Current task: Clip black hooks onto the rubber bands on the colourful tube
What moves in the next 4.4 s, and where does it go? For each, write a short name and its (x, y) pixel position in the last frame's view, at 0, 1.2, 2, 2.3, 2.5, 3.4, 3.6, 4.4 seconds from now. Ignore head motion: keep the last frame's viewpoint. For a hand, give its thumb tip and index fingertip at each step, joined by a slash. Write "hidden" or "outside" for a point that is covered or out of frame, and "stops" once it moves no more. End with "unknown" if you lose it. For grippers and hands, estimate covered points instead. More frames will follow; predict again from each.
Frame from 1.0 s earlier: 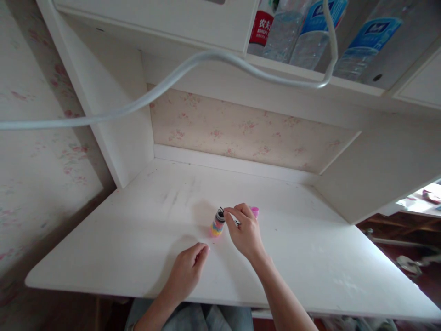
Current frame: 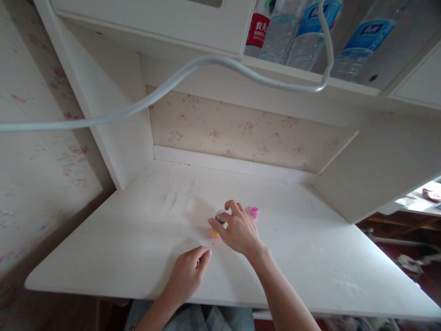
small black band: hidden hidden (256, 229) (253, 231) (254, 232) (252, 233) (254, 230) (223, 212)
left hand: (210, 251)/(209, 264) (225, 249)/(225, 256) (237, 233)/(239, 234) (236, 234)/(238, 235) (235, 237)/(236, 237) (219, 214)/(219, 212) (212, 222)/(212, 221) (200, 241)/(203, 241)
right hand: (212, 220)/(218, 223) (247, 237)/(247, 230) (263, 233)/(256, 233) (259, 233)/(253, 234) (259, 234)/(253, 235) (258, 235)/(252, 236) (259, 234)/(254, 235) (229, 213)/(224, 213)

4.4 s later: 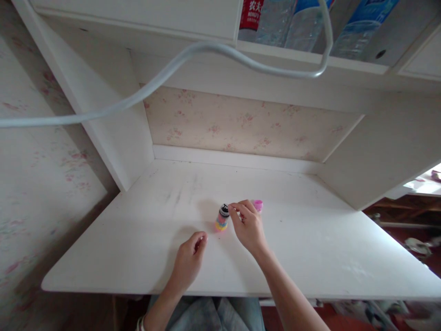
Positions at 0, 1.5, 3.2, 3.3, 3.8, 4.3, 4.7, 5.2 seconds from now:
left hand: (206, 237)/(209, 237) (209, 242)/(214, 243) (243, 229)/(245, 226) (243, 228)/(245, 225) (245, 227)/(246, 227) (247, 225)/(247, 227) (225, 207)/(225, 208) (225, 209)/(226, 208)
right hand: (232, 208)/(228, 208) (227, 208)/(223, 210) (256, 230)/(250, 228) (257, 230)/(251, 229) (260, 232)/(256, 231) stops

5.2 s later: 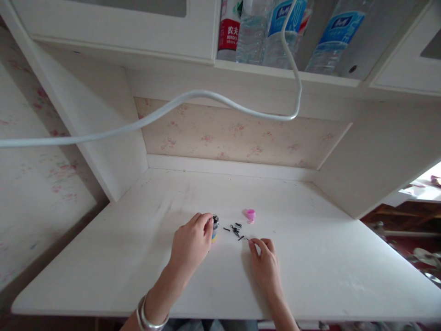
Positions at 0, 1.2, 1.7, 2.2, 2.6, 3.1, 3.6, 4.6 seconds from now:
small black band: (247, 239) (218, 218) (218, 218) (218, 218) (222, 268) stops
left hand: (210, 221)/(212, 219) (188, 268)/(193, 267) (188, 268)/(194, 267) stops
right hand: (253, 242)/(249, 242) (219, 217)/(220, 219) (220, 213)/(217, 215) (221, 210)/(218, 215) (213, 229)/(213, 221) (213, 227)/(213, 223) (209, 227)/(209, 222) (211, 224)/(212, 216)

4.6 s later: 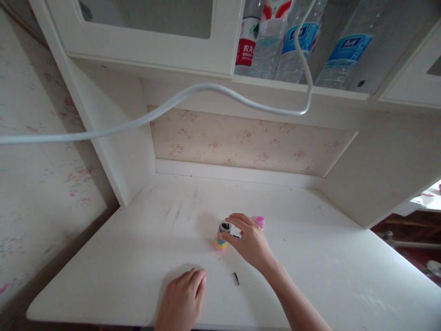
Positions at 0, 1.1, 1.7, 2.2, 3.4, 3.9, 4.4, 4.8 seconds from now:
small black band: (236, 279) (240, 277) (230, 224) hidden hidden hidden hidden hidden
small black band: hidden (250, 244) (250, 243) (246, 233) hidden hidden hidden hidden
small black band: hidden hidden hidden hidden (247, 232) (243, 221) hidden hidden
left hand: (200, 279)/(206, 279) (231, 272)/(235, 279) (224, 221)/(224, 223) (200, 269)/(204, 269) (202, 277)/(207, 281) (206, 277)/(208, 287) (204, 278)/(206, 291) (205, 280)/(206, 293)
right hand: (225, 232)/(225, 223) (256, 246)/(251, 246) (257, 245)/(253, 247) (251, 236)/(248, 239) (252, 235)/(248, 231) (248, 225)/(244, 226) (237, 221)/(231, 219) (251, 234)/(245, 230)

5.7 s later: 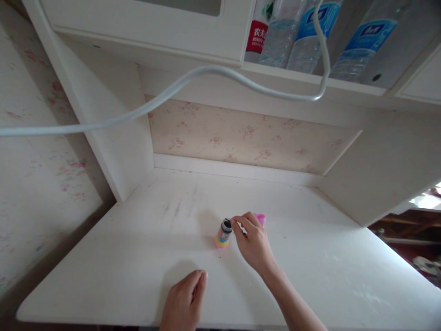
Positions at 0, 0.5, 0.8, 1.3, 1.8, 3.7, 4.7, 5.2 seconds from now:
small colourful tube jar: (224, 234) (224, 234) (224, 234) (224, 234) (224, 234) (224, 234) (224, 234) (243, 240)
small black band: (237, 234) (237, 234) (235, 235) (232, 219) hidden hidden hidden hidden
small black band: hidden hidden hidden hidden hidden hidden (250, 238) (251, 222)
right hand: (235, 221)/(230, 223) (244, 236)/(240, 232) (239, 235)/(237, 238) (239, 221)/(234, 221) (238, 225)/(233, 220) (234, 229)/(230, 224) (257, 241)/(251, 242) (258, 231)/(254, 225)

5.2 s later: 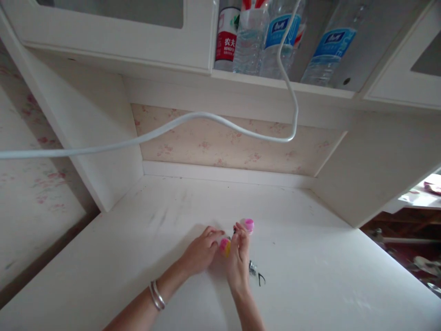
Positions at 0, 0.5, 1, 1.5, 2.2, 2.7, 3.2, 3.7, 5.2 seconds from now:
small colourful tube jar: (227, 248) (241, 254) (214, 252) (207, 261) (206, 260) (206, 261) (206, 258) stops
small black band: (235, 229) (268, 250) hidden hidden hidden hidden hidden hidden hidden
small black band: hidden hidden hidden (208, 239) (208, 239) (208, 239) (212, 237) (215, 232) hidden
left hand: (214, 238)/(224, 232) (237, 260)/(243, 244) (214, 262)/(213, 249) (210, 270)/(207, 256) (207, 271)/(208, 256) (209, 270)/(207, 257) (207, 268)/(206, 255) (206, 267)/(204, 250) (196, 262)/(196, 246)
right hand: (241, 238)/(239, 231) (270, 258)/(265, 258) (264, 281)/(257, 276) (239, 259)/(231, 250) (203, 265)/(202, 260) (224, 251)/(218, 246) (216, 241)/(213, 239) (219, 234)/(216, 236) (248, 261)/(243, 261)

